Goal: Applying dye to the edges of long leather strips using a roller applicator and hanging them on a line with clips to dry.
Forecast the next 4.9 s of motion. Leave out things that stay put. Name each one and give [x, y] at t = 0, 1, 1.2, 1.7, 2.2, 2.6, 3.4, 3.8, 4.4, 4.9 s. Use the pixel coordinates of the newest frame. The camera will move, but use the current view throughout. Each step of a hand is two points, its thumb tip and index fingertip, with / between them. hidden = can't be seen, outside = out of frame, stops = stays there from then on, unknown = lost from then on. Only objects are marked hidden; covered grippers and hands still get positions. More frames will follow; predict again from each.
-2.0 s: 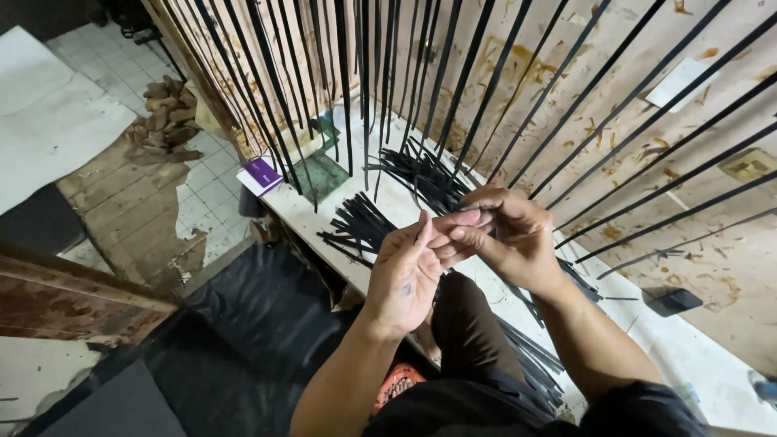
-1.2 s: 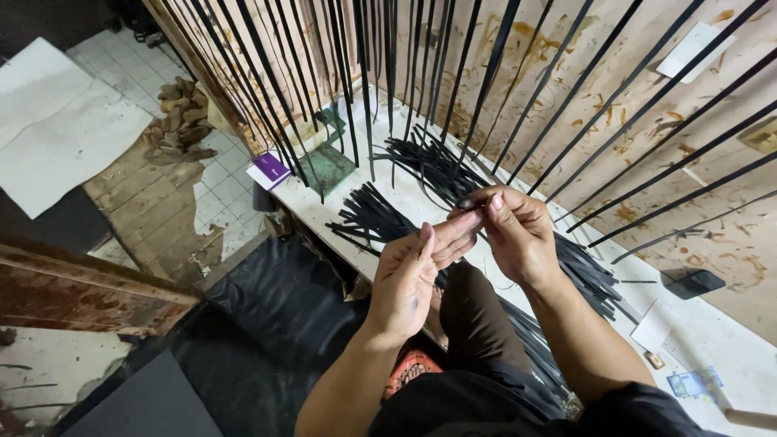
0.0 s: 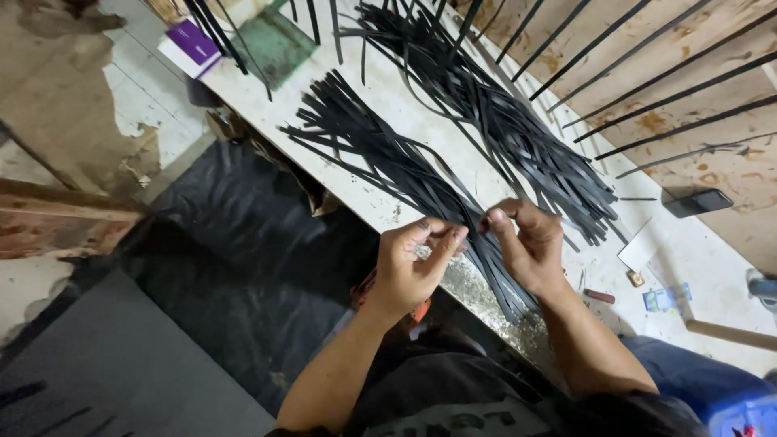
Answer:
long black leather strip: hidden hidden [472, 245] [515, 277] [561, 318] [586, 336] [712, 420] [703, 416] [696, 409] [695, 407]
left hand: [464, 230]/[467, 235] [493, 299]/[505, 287] [500, 305]/[508, 292] [528, 315]/[539, 305] [568, 325]/[569, 319] [593, 348]/[601, 341] [709, 413]/[712, 411] outside outside outside
right hand: [485, 214]/[480, 224] [489, 270]/[497, 264] [482, 272]/[491, 266] [527, 289]/[527, 284] [576, 323]/[573, 316] [597, 343]/[596, 338] [704, 430]/[711, 421] outside outside outside

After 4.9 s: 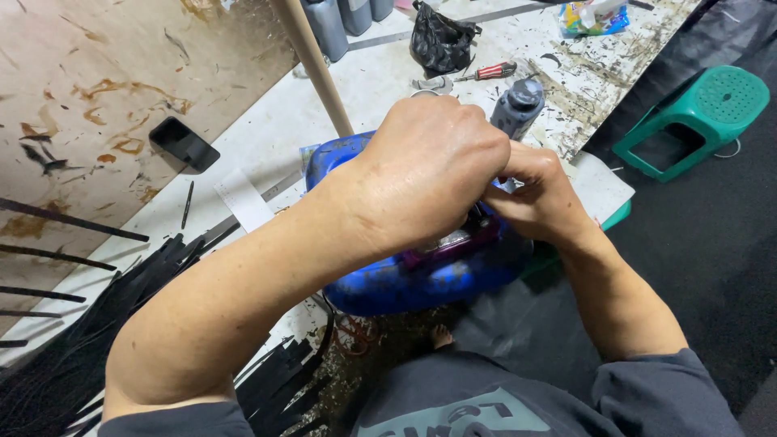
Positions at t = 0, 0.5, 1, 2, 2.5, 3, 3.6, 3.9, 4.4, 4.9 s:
long black leather strip: [329, 320] [332, 321] [337, 328] [315, 221] [320, 221] [323, 222] [321, 223] [460, 190] stops
left hand: [464, 166]/[469, 175] [459, 172]/[468, 177] [414, 209]/[418, 197] [427, 208]/[429, 210] [438, 206]/[439, 188] [439, 207]/[440, 186] [439, 199]/[433, 196] stops
right hand: [476, 177]/[479, 187] [474, 179]/[475, 186] [455, 193]/[453, 189] [486, 185]/[491, 187] [476, 188]/[485, 188] [461, 188]/[475, 190] [467, 191]/[465, 185] [500, 177]/[503, 173] [490, 187]/[490, 179] [494, 183]/[497, 178]

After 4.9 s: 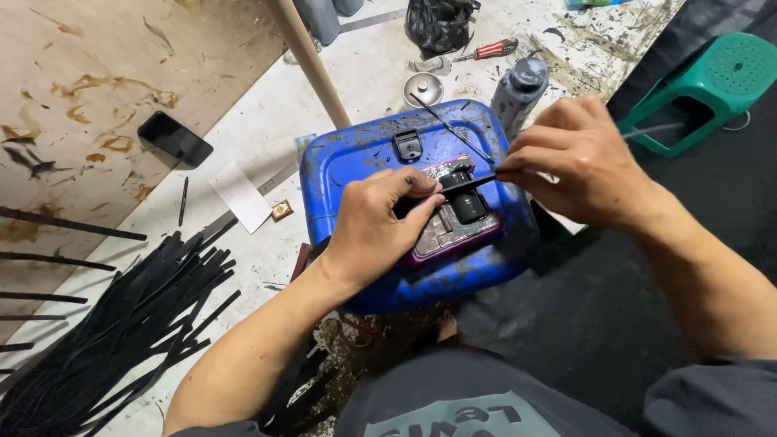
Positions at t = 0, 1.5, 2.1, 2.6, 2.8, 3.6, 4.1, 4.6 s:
right hand: [498, 175]/[502, 170] [472, 187]/[475, 181] [489, 186]/[497, 180] [502, 184]/[509, 176] [490, 196]/[493, 182] [504, 187]/[506, 178] stops

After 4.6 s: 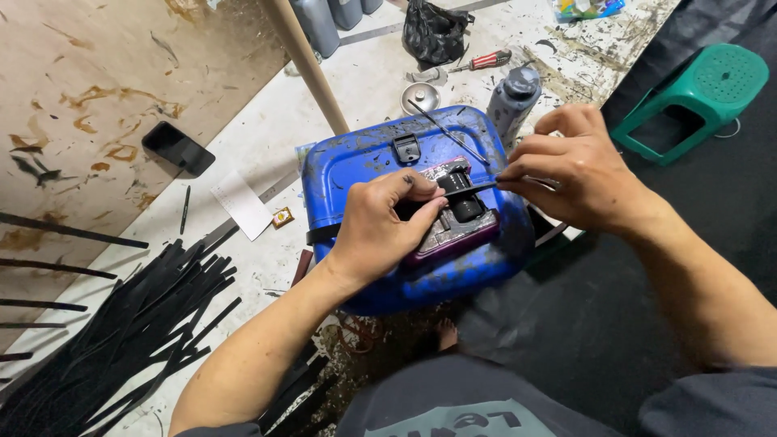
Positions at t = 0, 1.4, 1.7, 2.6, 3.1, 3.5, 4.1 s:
long black leather strip: [471, 188] [470, 191] [322, 217] [322, 206] [326, 210] [490, 186] [452, 194]
right hand: [500, 189]/[505, 182] [494, 191]/[498, 182] [464, 195]/[466, 189] [466, 201]/[464, 187] [456, 199]/[461, 190] [477, 200]/[475, 182] [461, 196]/[466, 185]

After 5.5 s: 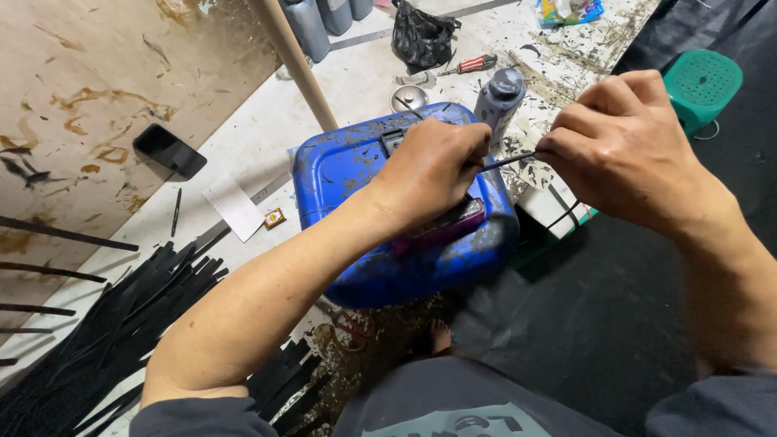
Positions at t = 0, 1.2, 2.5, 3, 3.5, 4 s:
long black leather strip: [516, 158] [510, 145] [611, 284] [534, 359] outside outside
left hand: [469, 165]/[471, 160] [462, 162]/[474, 155] [611, 279]/[611, 307] [547, 408]/[553, 411] outside outside
right hand: [530, 138]/[558, 149] [534, 113]/[563, 151] [619, 300]/[632, 278] [566, 323]/[556, 351] outside outside

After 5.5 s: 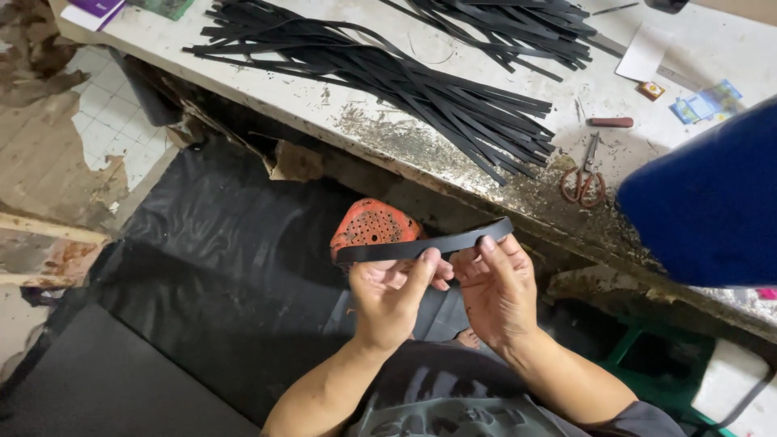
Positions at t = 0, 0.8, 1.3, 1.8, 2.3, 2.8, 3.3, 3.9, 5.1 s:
long black leather strip: [395, 250] [369, 268] [359, 275] [354, 275] [348, 275] [348, 271] [346, 265] [328, 255] [210, 225]
left hand: [441, 254]/[442, 261] [375, 276]/[384, 285] [391, 278]/[394, 281] [362, 286]/[370, 301] [363, 282]/[380, 289] [349, 283]/[365, 295] [320, 282]/[341, 296] [303, 278]/[314, 279] [233, 226]/[243, 233]
right hand: [485, 240]/[485, 247] [472, 243]/[474, 255] [453, 251]/[453, 258] [446, 250]/[451, 260] [442, 247]/[448, 260] [430, 251]/[429, 254] [445, 237]/[443, 240] [456, 213]/[466, 222] [324, 180]/[353, 190]

